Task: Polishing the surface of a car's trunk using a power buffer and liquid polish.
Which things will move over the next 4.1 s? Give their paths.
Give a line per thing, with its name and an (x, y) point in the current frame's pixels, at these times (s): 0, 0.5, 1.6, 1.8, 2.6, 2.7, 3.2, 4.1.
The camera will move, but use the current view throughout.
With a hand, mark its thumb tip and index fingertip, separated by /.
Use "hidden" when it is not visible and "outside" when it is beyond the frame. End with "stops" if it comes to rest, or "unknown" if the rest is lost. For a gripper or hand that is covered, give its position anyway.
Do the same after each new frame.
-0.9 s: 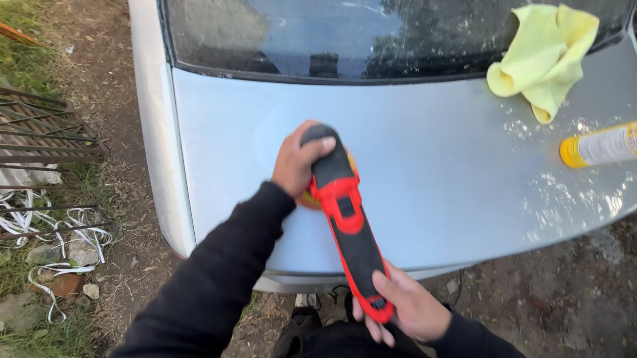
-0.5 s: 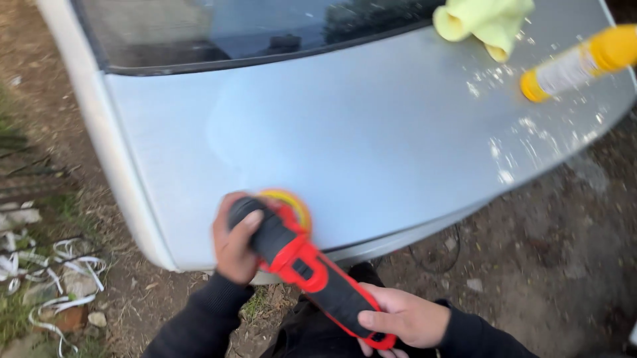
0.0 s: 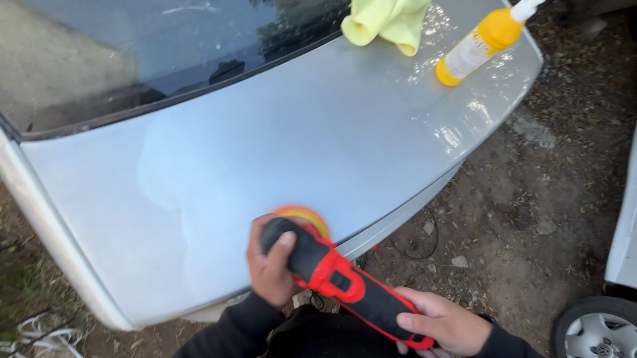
red and black power buffer: (339, 279) (449, 208) (224, 230) (271, 198) (366, 115) (333, 126) (184, 170) (382, 113)
left hand: (286, 235)/(286, 220) (418, 145)/(407, 141) (157, 187)/(172, 173) (214, 143)/(224, 135) (337, 46)/(336, 49) (298, 59)/(299, 59) (115, 120)/(136, 114) (349, 51)/(352, 51)
right hand: (399, 320)/(377, 304) (489, 252)/(462, 252) (292, 269)/(276, 262) (327, 243)/(302, 235) (406, 158)/(380, 158) (377, 169)/(352, 164) (244, 202)/(233, 205) (421, 161)/(397, 156)

